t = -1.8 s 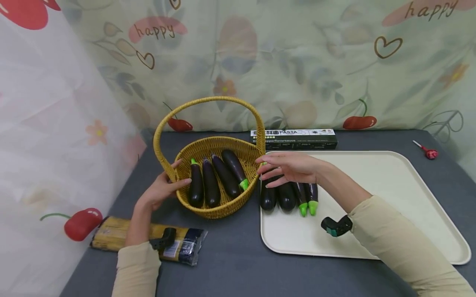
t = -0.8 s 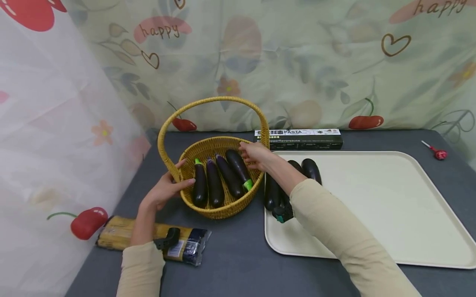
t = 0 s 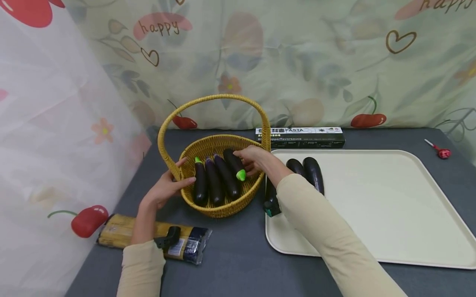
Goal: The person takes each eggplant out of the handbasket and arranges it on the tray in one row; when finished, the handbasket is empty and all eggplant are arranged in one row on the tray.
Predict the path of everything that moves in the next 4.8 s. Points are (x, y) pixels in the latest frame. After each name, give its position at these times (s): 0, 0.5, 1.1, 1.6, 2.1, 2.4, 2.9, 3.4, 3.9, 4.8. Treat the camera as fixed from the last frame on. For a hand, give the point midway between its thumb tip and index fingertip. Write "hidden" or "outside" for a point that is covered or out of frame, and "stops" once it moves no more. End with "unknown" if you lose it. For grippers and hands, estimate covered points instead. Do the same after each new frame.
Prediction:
purple eggplant with green stem: (234, 164) (234, 163) (234, 159) (238, 168) (259, 179) (281, 181) (314, 175) (331, 173) stops
right hand: (235, 156) (235, 157) (235, 150) (238, 157) (259, 168) (279, 170) (312, 165) (329, 164) (330, 170) (342, 159)

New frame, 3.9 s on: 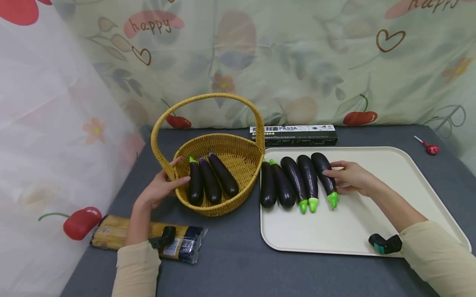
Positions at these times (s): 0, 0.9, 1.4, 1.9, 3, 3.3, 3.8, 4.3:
right hand: (323, 168) (335, 156) (327, 148) (298, 148) (243, 154) (235, 154) (227, 153) (227, 155)

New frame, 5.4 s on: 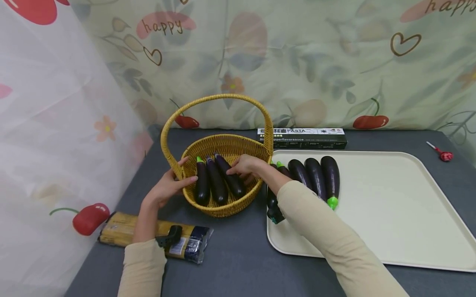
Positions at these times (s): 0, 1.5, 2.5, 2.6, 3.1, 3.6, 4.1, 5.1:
purple eggplant with purple stem: (231, 176) (259, 174) (331, 184) (337, 182) (351, 178) (351, 182) stops
right hand: (228, 171) (256, 167) (325, 176) (331, 174) (347, 172) (345, 176) (345, 176) (346, 158)

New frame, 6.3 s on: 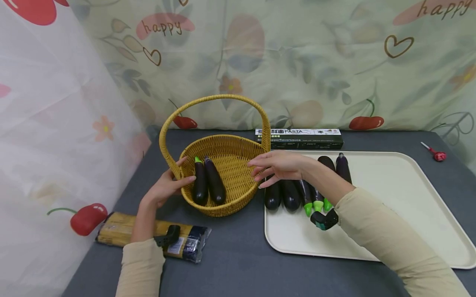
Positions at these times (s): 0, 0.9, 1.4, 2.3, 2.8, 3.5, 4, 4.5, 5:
purple eggplant with purple stem: (215, 181) (215, 181) (215, 181) (224, 164) (250, 164) (297, 185) (330, 176) (360, 170) (364, 180)
right hand: (250, 164) (221, 170) (214, 180) (223, 162) (248, 161) (294, 179) (326, 171) (353, 167) (359, 176)

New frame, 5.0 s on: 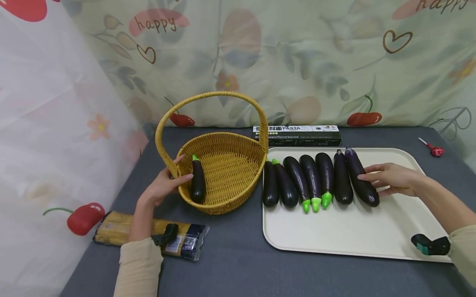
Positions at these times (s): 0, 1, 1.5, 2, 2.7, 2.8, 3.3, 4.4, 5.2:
right hand: (357, 173) (357, 174) (360, 151) (321, 154) (265, 158) (258, 159) (231, 161) (202, 174) (196, 176)

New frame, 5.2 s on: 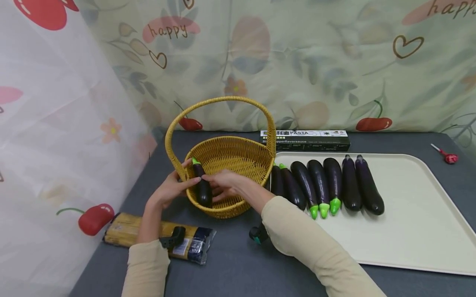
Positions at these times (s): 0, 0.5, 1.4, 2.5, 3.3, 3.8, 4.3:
purple eggplant with green stem: (202, 183) (204, 185) (229, 170) (303, 181) (356, 173) (383, 173) hidden
right hand: (203, 178) (205, 180) (229, 162) (300, 170) (352, 166) (378, 168) unknown

